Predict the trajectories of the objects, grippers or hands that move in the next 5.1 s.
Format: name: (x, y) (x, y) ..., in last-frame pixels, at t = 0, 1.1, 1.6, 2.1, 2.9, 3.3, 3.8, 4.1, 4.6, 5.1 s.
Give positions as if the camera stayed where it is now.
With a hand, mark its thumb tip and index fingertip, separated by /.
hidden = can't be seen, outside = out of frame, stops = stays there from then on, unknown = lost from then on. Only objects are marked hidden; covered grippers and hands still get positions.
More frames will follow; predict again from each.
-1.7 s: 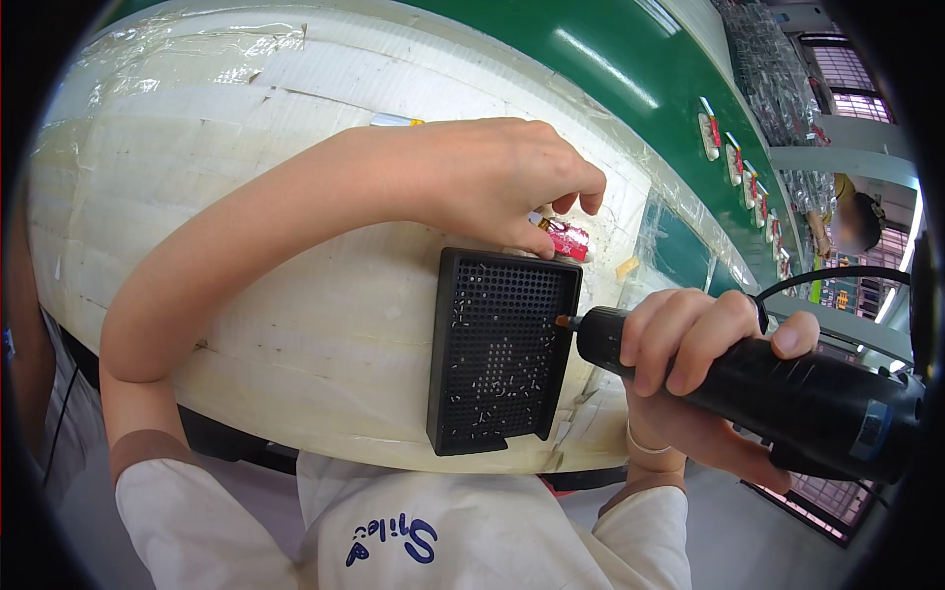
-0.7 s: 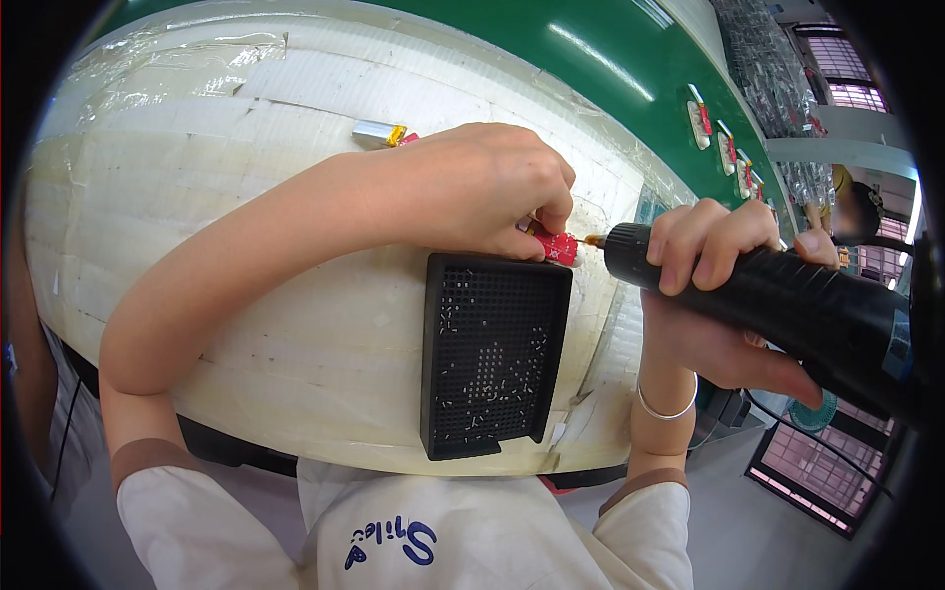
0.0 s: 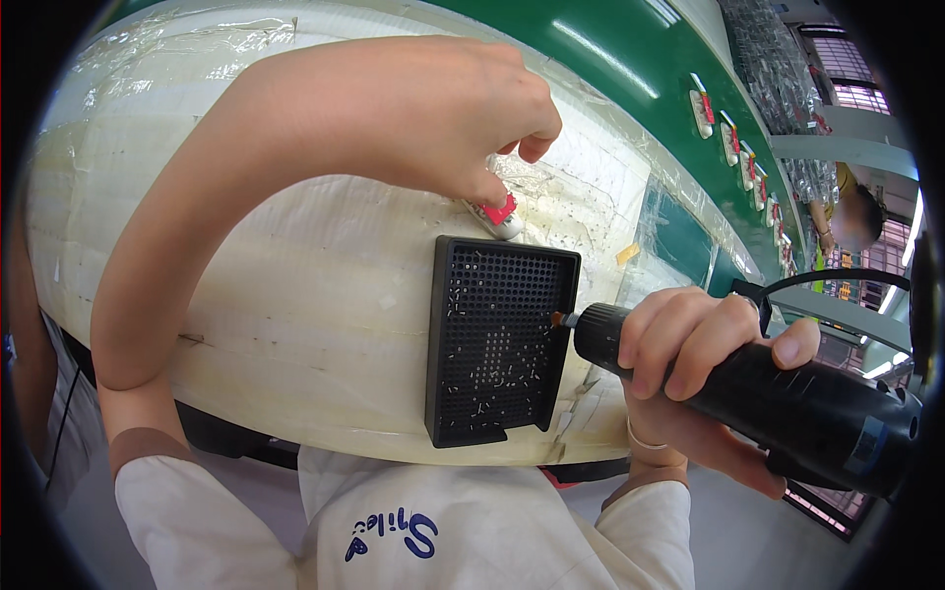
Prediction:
black electric screwdriver: (746, 383) (833, 423) (813, 396) (789, 354) (749, 444) (735, 433) (789, 336) (791, 316) (764, 431) (750, 434)
red circuit board module: (498, 211) (452, 163) stops
red circuit board module: (703, 111) (710, 115) (632, 274) (605, 271) (605, 274) (608, 274) (611, 273) (622, 270) (576, 228) (596, 234)
left hand: (493, 181)/(509, 140) (690, 89)/(714, 96) (560, 239)/(581, 222) (559, 241)/(565, 229) (566, 244)/(586, 226) (571, 243)/(589, 225) (571, 241)/(591, 227) (578, 243)/(598, 228) (535, 181)/(578, 166) (564, 195)/(593, 174)
right hand: (754, 527)/(796, 350) (794, 552)/(866, 462) (780, 515)/(876, 398) (764, 473)/(821, 306) (744, 552)/(811, 428) (748, 536)/(787, 408) (791, 460)/(855, 309) (806, 421)/(849, 271) (766, 537)/(828, 419) (754, 531)/(793, 414)

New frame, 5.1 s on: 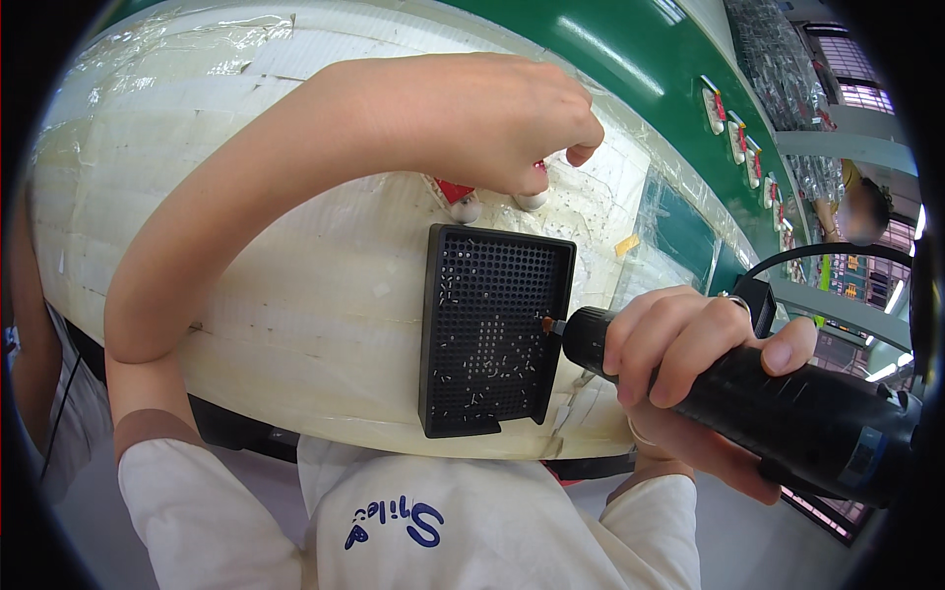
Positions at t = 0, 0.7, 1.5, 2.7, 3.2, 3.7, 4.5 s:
black electric screwdriver: (738, 392) (813, 413) (792, 261) (792, 322) (788, 319) (759, 294) (738, 295)
red circuit board module: (533, 180) (449, 121) stops
red circuit board module: (713, 108) (697, 114) (565, 222) (568, 219) (565, 221) (552, 224) (555, 226)
left hand: (523, 167)/(555, 149) (686, 110)/(698, 110) (548, 222)/(553, 202) (578, 234)/(569, 218) (571, 233)/(566, 224) (513, 203)/(534, 199) (534, 226)/(526, 202)
right hand: (757, 532)/(787, 352) (807, 560)/(889, 403) (804, 399)/(790, 188) (796, 478)/(865, 277) (793, 474)/(860, 272) (788, 447)/(818, 229) (762, 453)/(796, 227)

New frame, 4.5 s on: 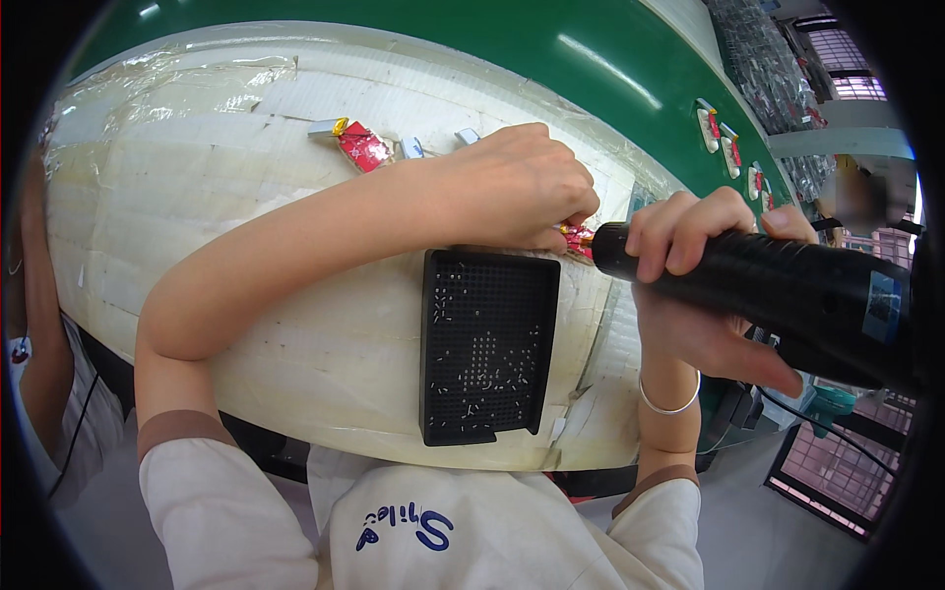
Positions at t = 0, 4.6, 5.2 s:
black electric screwdriver: (753, 283) (858, 401) (830, 365)
red circuit board module: (709, 128) (707, 153) (549, 199)
red circuit board module: (732, 153) (713, 151) (546, 145)
left hand: (555, 242)/(548, 219) (692, 157)/(695, 145) (514, 214)/(535, 179)
right hand: (790, 432)/(797, 212) (852, 496)/(888, 420) (821, 534)/(909, 343)

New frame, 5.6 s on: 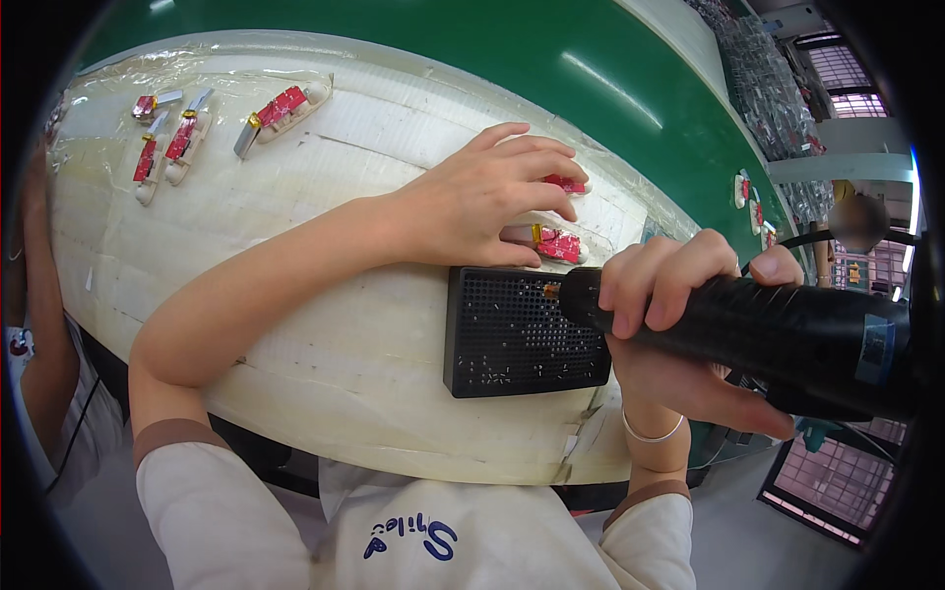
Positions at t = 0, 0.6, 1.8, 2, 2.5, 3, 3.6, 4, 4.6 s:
black electric screwdriver: (738, 324) (707, 314) (719, 286) (719, 287) (701, 303) (732, 287) (717, 259) (695, 313) (724, 299)
red circuit board module: (557, 245) (551, 254) (551, 255) (553, 255) (535, 251) (542, 256) (531, 251) (469, 217) (385, 175)
red circuit board module: (565, 184) (565, 184) (565, 184) (565, 184) (565, 184) (565, 184) (565, 184) (565, 185) (567, 253)
left hand: (530, 254)/(549, 230) (531, 263)/(537, 244) (528, 264)/(535, 248) (533, 264)/(538, 247) (501, 251)/(519, 231) (505, 257)/(516, 240) (513, 256)/(537, 234) (515, 217)/(557, 190) (526, 258)/(541, 249)
right hand: (771, 467)/(781, 256) (762, 461)/(755, 235) (781, 426)/(766, 212) (782, 441)/(775, 216) (772, 457)/(758, 218) (799, 452)/(811, 220) (797, 403)/(782, 189) (766, 478)/(761, 236) (792, 478)/(805, 242)

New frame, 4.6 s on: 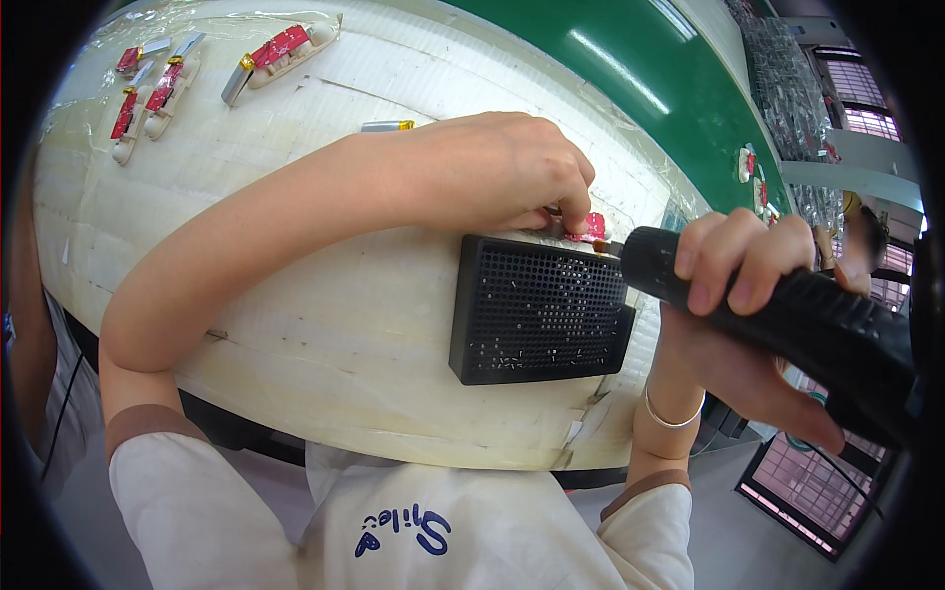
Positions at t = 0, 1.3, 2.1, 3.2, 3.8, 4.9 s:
black electric screwdriver: (768, 305) (735, 357) (767, 277) (821, 100) hidden (902, 386)
red circuit board module: (586, 227) (553, 225) (556, 229) (490, 178) (399, 77) hidden
left hand: (543, 229)/(560, 221) (529, 220)/(545, 199) (528, 230)/(537, 210) (440, 171)/(466, 150) (394, 90)/(376, 60) (677, 88)/(696, 76)
right hand: (802, 494)/(862, 269) (773, 507)/(798, 301) (801, 443)/(847, 227) (781, 133)/(794, 116) unknown

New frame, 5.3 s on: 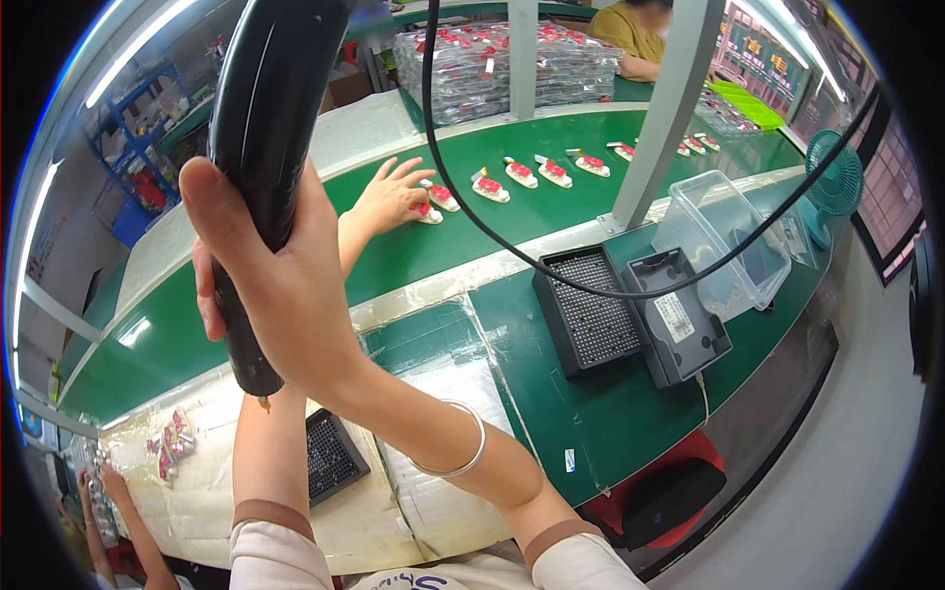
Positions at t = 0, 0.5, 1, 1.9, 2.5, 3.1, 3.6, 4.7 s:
black electric screwdriver: (266, 155) (312, 142) (264, 171) (228, 417) (230, 414) (226, 418) (239, 398) (235, 423)
red circuit board module: (422, 211) (483, 215) (473, 212) (285, 418) (282, 420) (286, 419) (285, 420) hidden
red circuit board module: (442, 195) (492, 207) (482, 202) (291, 386) stops
red circuit board module: (490, 187) (490, 187) (465, 184) (264, 375) (278, 365) stops
left hand: (416, 217)/(419, 202) (493, 229)/(485, 209) (501, 228)/(501, 206) (311, 420)/(299, 400) (311, 422)/(299, 415) stops
right hand: (190, 159)/(216, 189) (244, 129)/(238, 187) (260, 132)/(259, 181) (227, 461)/(188, 358) (230, 465)/(203, 378) (223, 503)/(168, 389) (241, 441)/(195, 362) (233, 480)/(193, 392)

